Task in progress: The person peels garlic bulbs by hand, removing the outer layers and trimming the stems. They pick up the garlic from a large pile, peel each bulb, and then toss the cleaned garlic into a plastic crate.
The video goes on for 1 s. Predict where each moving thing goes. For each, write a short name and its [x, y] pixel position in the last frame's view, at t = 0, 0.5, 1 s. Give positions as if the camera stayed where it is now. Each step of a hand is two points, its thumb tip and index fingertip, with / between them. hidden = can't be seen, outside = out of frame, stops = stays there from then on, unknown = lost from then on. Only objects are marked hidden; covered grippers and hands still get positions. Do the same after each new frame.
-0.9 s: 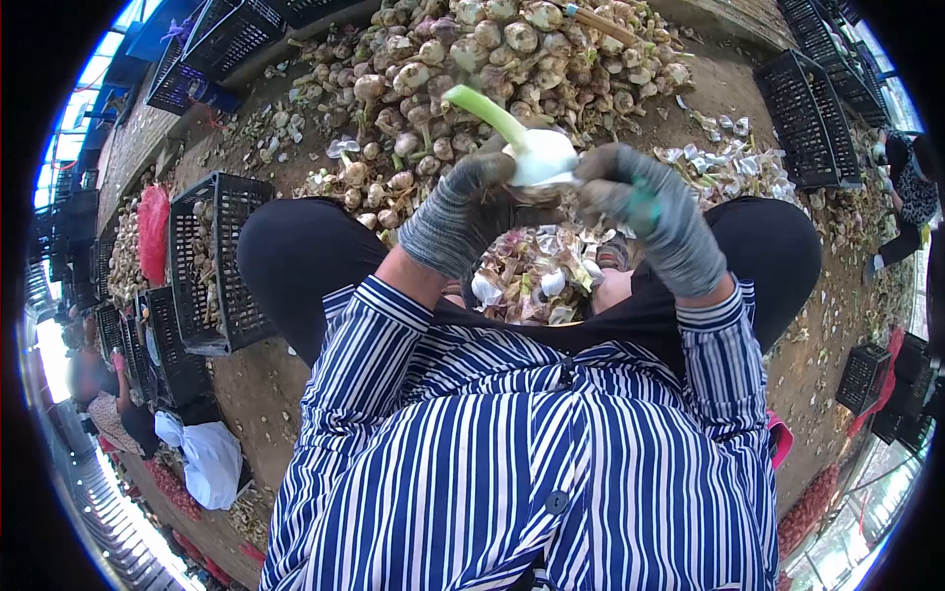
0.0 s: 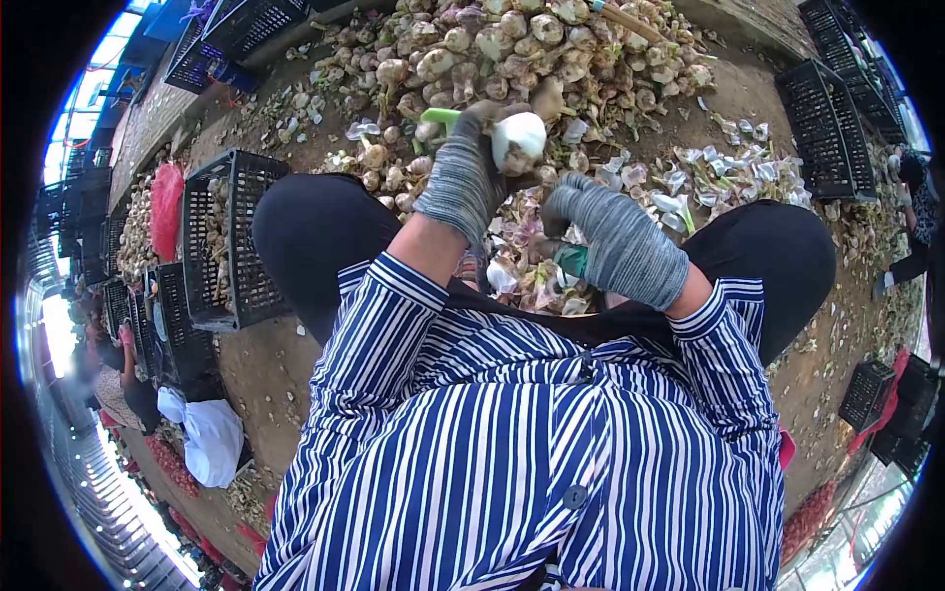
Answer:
white garlic bulb with green stem: [517, 142] [537, 169] [539, 163]
left hand: [495, 98]/[528, 108] [541, 129]/[550, 130] [538, 120]/[541, 146]
right hand: [556, 249]/[556, 219] [572, 206]/[570, 164] [576, 198]/[564, 170]

